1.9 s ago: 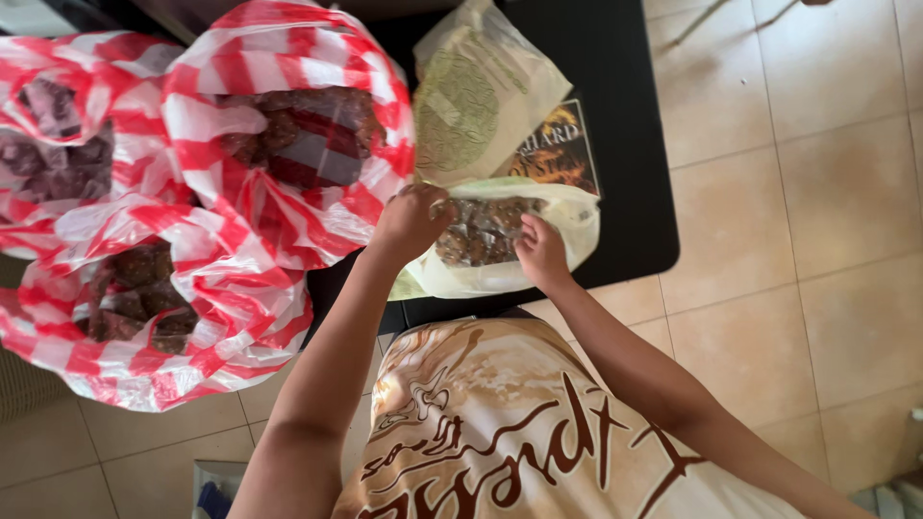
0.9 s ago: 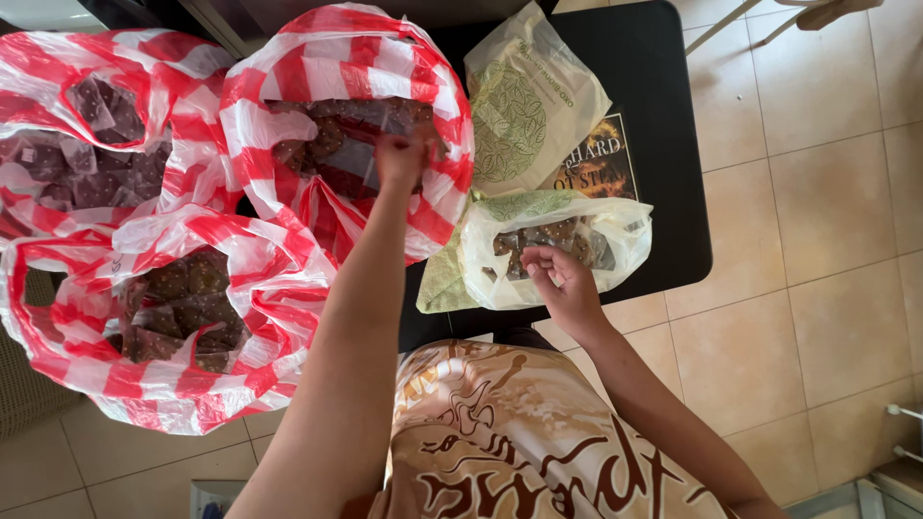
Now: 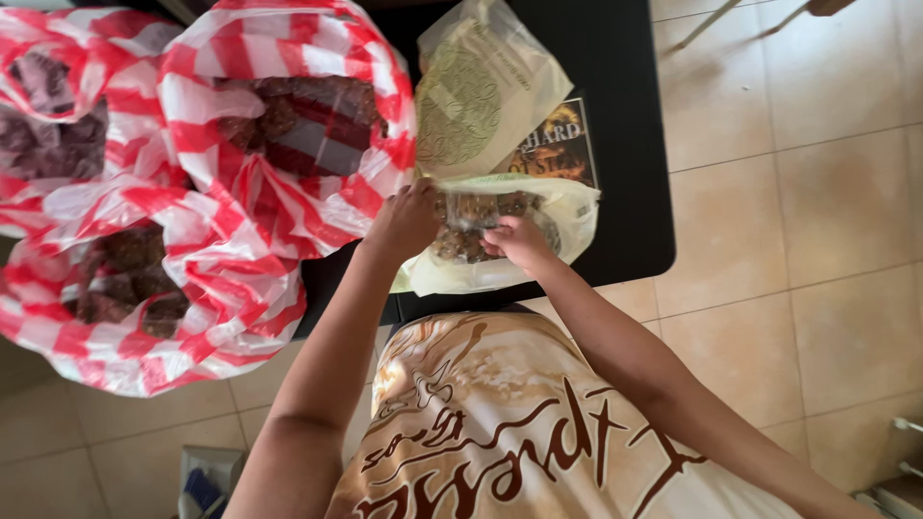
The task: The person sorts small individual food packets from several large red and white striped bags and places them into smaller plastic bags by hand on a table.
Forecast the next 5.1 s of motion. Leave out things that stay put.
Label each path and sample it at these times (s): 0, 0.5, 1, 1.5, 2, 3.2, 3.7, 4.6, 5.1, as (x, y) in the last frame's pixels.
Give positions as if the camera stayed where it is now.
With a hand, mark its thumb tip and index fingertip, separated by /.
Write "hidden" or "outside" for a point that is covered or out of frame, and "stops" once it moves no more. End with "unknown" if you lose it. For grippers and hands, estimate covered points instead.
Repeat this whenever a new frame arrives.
small white plastic bag: (500, 235) (522, 218) (522, 218) (522, 218) (507, 235) (504, 199) (504, 199) (525, 217) (547, 204)
brown cookie packet: hidden hidden (293, 122) (348, 107) (524, 201) hidden hidden hidden hidden
brown cookie packet: hidden hidden hidden hidden hidden (404, 99) (439, 128) (487, 210) hidden
left hand: (434, 217)/(432, 199) (336, 116)/(337, 117) (327, 85)/(298, 118) (355, 107)/(332, 112) (487, 229)/(472, 193) (421, 111)/(412, 115) (425, 137)/(424, 135) (448, 240)/(457, 210) (395, 119)/(386, 115)
right hand: (490, 235)/(492, 228) (479, 217)/(474, 202) (496, 239)/(495, 221) (481, 225)/(479, 208) (526, 215)/(529, 203) (521, 206)/(520, 195) (520, 182)/(530, 153) (495, 218)/(497, 206) (512, 186)/(510, 170)

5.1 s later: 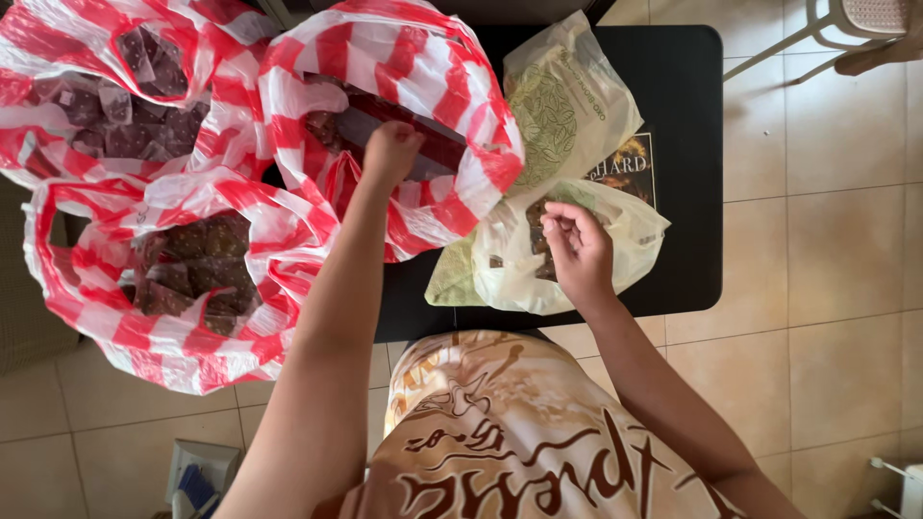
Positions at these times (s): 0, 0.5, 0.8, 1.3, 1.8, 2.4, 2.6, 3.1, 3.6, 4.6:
small white plastic bag: (567, 247) (567, 247) (567, 247) (567, 247) (581, 272) (578, 320) (578, 320) (578, 320) (578, 320) (604, 260)
brown cookie packet: hidden hidden (439, 162) (490, 206) (526, 249) hidden hidden hidden hidden hidden
green cookie packet: hidden hidden hidden hidden hidden hidden hidden hidden (297, 272) (578, 247)
left hand: (425, 137)/(415, 131) (446, 203)/(446, 191) (432, 177)/(427, 165) (474, 212)/(464, 171) (507, 290)/(498, 250) (426, 315)/(411, 299) (299, 319)/(294, 307) (287, 253)/(281, 241) (279, 281)/(279, 279) (560, 313)/(536, 282)
right hand: (549, 225)/(548, 209) (549, 238)/(546, 225) (535, 235)/(532, 224) (535, 241)/(541, 204) (557, 265)/(550, 253) (543, 286)/(537, 276) (469, 331)/(461, 324) (373, 357)/(364, 343) (386, 337)/(381, 306) (588, 246)/(599, 236)

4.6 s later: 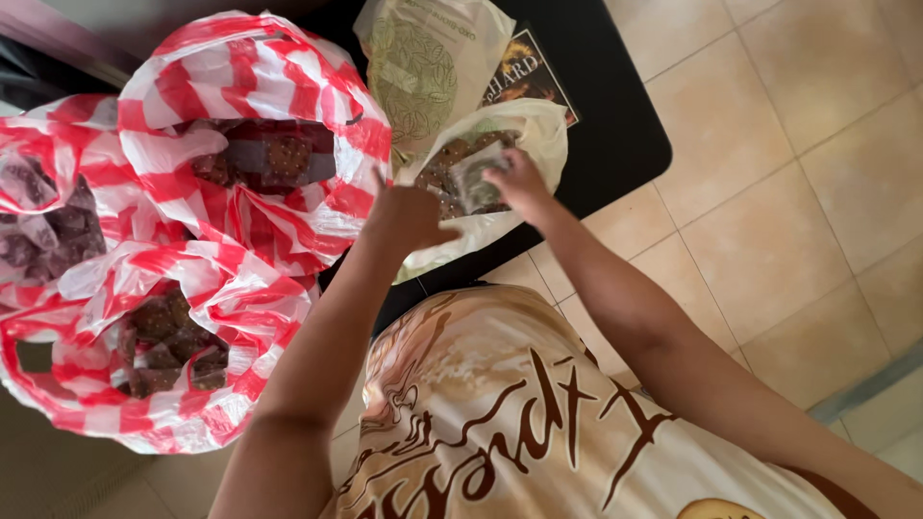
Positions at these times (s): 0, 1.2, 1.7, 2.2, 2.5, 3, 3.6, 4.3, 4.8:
small white plastic bag: (486, 176) (541, 142) (541, 142) (541, 142) (511, 164) stops
green cookie packet: hidden hidden (225, 293) (369, 248) (543, 134) (495, 151) hidden hidden hidden
green cookie packet: hidden hidden hidden hidden hidden hidden hidden (208, 294) (514, 140)
left hand: (459, 242)/(429, 220) (274, 302)/(274, 299) (211, 290)/(217, 286) (327, 232)/(332, 231) (466, 202)/(434, 158) (432, 245)/(431, 212) (221, 312)/(219, 308) (209, 302)/(207, 291) (422, 249)/(404, 222)
right hand: (486, 171)/(500, 158) (271, 329)/(263, 316) (312, 300)/(303, 286) (385, 249)/(373, 221) (548, 139)/(556, 125) (489, 182)/(484, 170) (274, 316)/(264, 308) (283, 312)/(270, 287) (523, 156)/(538, 127)

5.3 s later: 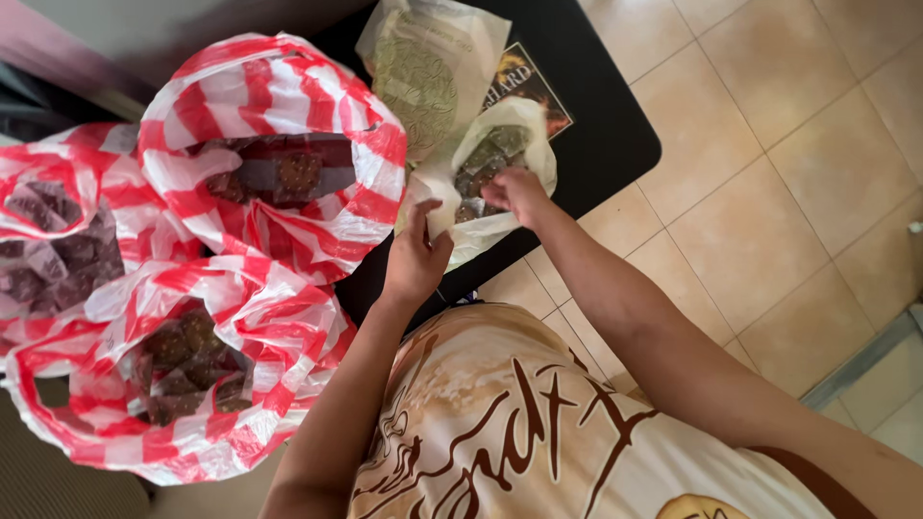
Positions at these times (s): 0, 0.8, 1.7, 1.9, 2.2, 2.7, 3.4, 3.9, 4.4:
green cookie packet: hidden hidden (318, 264) (452, 139) (493, 153) hidden hidden hidden hidden
green cookie packet: hidden hidden hidden hidden hidden hidden hidden (251, 333) (298, 283)
left hand: (445, 237)/(438, 209) (248, 322)/(247, 321) (296, 258)/(296, 242) (406, 224)/(384, 198) (464, 203)/(444, 177) (378, 241)/(371, 226) (306, 347)/(307, 335) (233, 333)/(237, 326) (246, 284)/(256, 277)
right hand: (500, 176)/(499, 169) (275, 313)/(263, 304) (320, 278)/(304, 249) (464, 157)/(455, 134) (500, 175)/(496, 161) (469, 167)/(460, 151) (291, 321)/(281, 313) (295, 309)/(287, 301) (323, 289)/(304, 248)

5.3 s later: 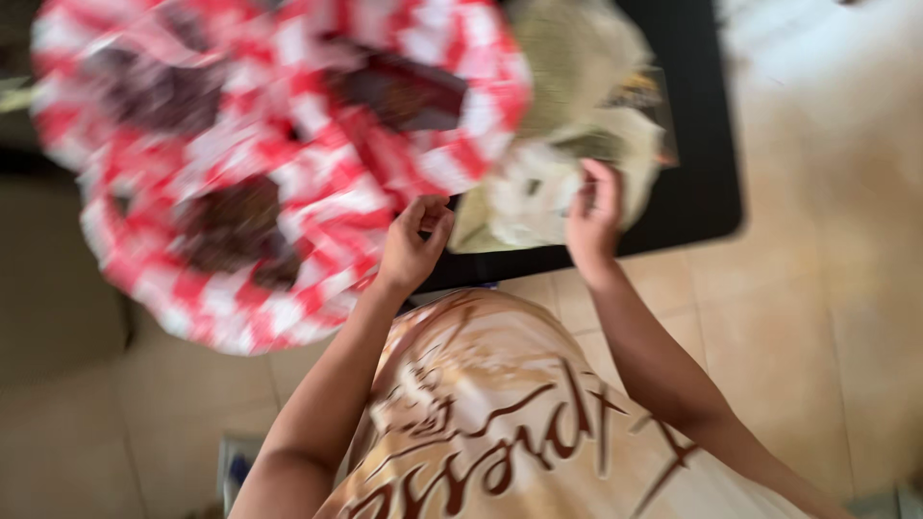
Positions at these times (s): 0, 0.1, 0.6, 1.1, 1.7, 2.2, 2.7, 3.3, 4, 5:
green cookie packet: hidden hidden hidden (282, 208) (614, 141) (561, 182) hidden hidden hidden hidden
green cookie packet: hidden hidden hidden hidden hidden hidden hidden hidden (297, 187) (576, 149)
left hand: (445, 218)/(438, 200) (368, 204)/(366, 196) (310, 234)/(298, 225) (267, 204)/(272, 205) (490, 182)/(485, 172) (531, 185)/(526, 169) (429, 203)/(428, 189) (330, 207)/(298, 213) (291, 190)/(293, 182) (547, 200)/(555, 184)
right hand: (577, 189)/(581, 166) (546, 181)/(546, 164) (336, 242)/(327, 228) (377, 235)/(371, 217) (618, 156)/(619, 139) (576, 193)/(588, 192) (516, 177)/(515, 155) (347, 249)/(336, 233) (373, 222)/(369, 192) (551, 172)/(546, 161)

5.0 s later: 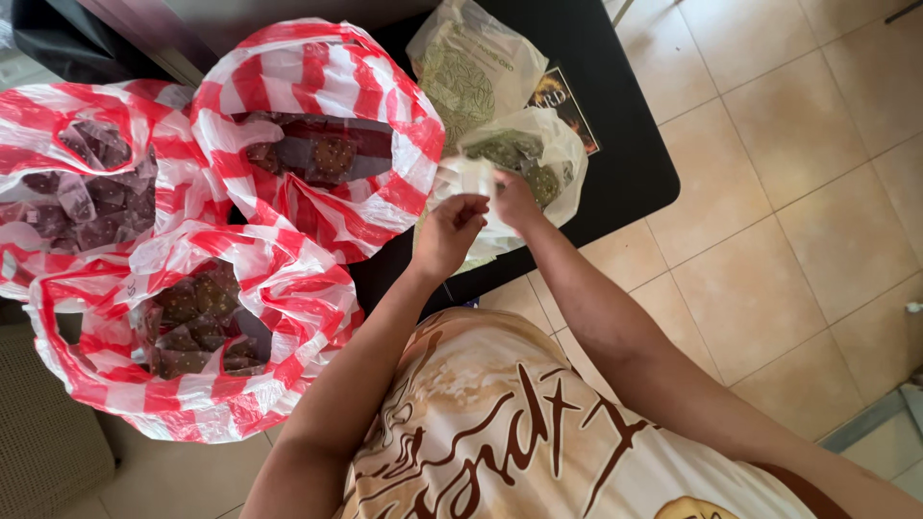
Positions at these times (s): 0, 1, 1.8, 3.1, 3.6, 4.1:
left hand: (481, 218)/(485, 201) (317, 325)/(320, 310) (275, 279)/(279, 281) (292, 292)/(285, 276) (237, 273)/(234, 284) (150, 309)/(157, 309)
right hand: (487, 186)/(480, 176) (286, 312)/(272, 304) (334, 271)/(326, 231) (337, 248)/(329, 245) (231, 337)/(222, 331) (265, 315)/(256, 292)

